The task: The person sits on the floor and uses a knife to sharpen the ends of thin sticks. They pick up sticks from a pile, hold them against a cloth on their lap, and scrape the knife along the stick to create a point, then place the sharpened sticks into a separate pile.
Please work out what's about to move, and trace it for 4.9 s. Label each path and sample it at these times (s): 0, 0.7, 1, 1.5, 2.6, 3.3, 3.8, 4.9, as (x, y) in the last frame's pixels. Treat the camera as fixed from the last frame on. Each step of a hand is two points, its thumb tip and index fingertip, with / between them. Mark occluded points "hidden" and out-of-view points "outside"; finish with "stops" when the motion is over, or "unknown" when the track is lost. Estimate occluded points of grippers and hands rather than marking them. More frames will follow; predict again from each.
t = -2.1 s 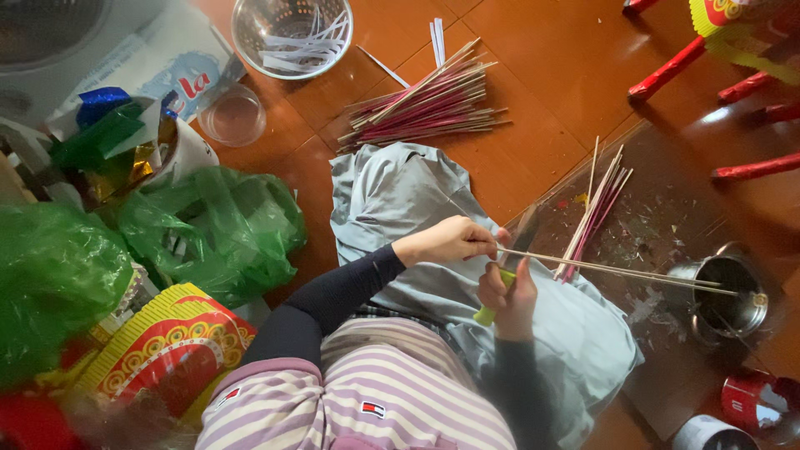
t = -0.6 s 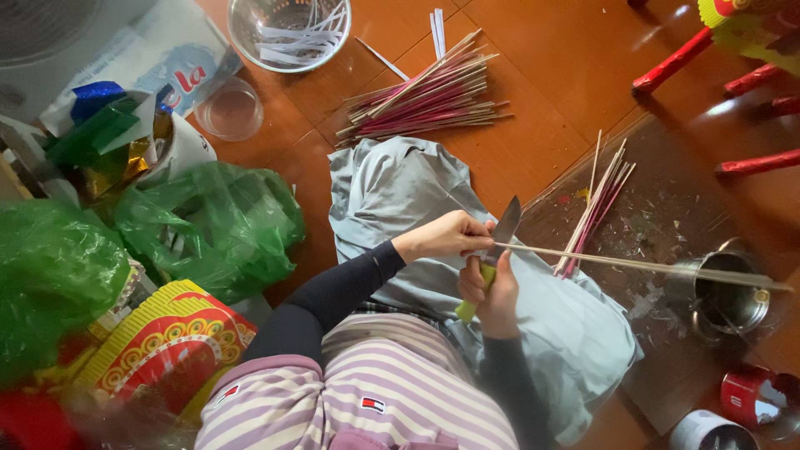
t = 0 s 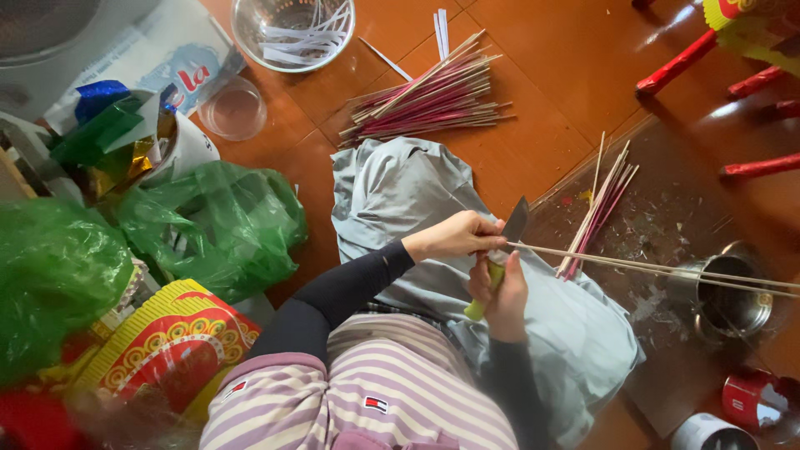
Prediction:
knife with yellow-green handle: (498, 256) (529, 256) (528, 254) (600, 254) hidden hidden hidden (519, 241)
thin split bamboo stick: (650, 269) (582, 210) (588, 175) (602, 170) hidden hidden hidden hidden
thin red-dyed bamboo stick: hidden hidden hidden hidden hidden (436, 153) (475, 141) (411, 222)
left hand: (502, 242)/(493, 252) (503, 249)/(501, 266) (498, 257)/(493, 278) (505, 173)/(502, 172) (447, 145)/(446, 143) (447, 148)/(448, 146) (471, 146)/(480, 140) (492, 246)/(497, 236)
right hand: (520, 251)/(482, 261) (525, 250)/(511, 242) (511, 250)/(504, 248) (593, 240)/(591, 241) (549, 239)/(576, 224) (544, 237)/(573, 220) (562, 235)/(566, 234) (502, 243)/(500, 243)

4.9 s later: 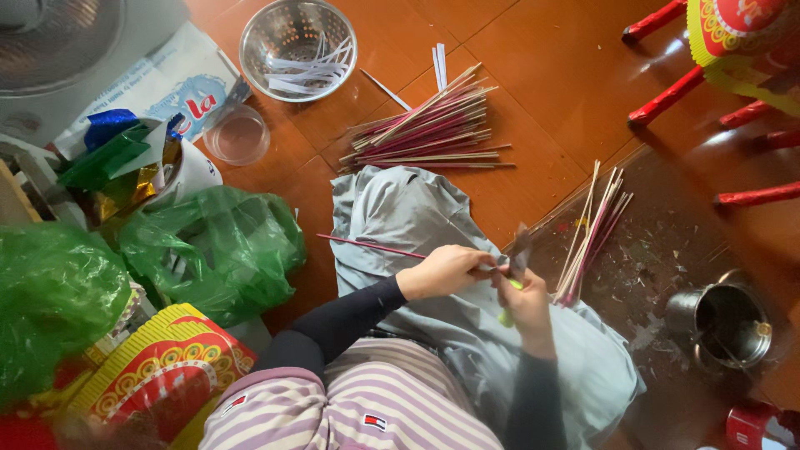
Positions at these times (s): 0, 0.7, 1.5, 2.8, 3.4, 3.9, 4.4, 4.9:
knife with yellow-green handle: (514, 273) (507, 265) (492, 276) (489, 282) (487, 286) (481, 303) (474, 311) (473, 302)
thin red-dyed bamboo stick: (406, 252) (395, 270) (385, 258) (469, 249) (470, 256) (404, 262) (392, 265) (388, 278)
left hand: (487, 277)/(491, 267) (487, 267)/(490, 264) (477, 251)/(476, 247) (467, 247)/(473, 254) (466, 257)/(470, 262) (467, 277)/(465, 281) (461, 290)/(458, 292) (463, 290)/(461, 291)
right hand: (497, 274)/(495, 274) (491, 271)/(492, 273) (499, 271)/(492, 250) (509, 277)/(482, 253) (506, 283)/(475, 262) (501, 297)/(470, 289) (491, 297)/(469, 330) (486, 296)/(469, 333)

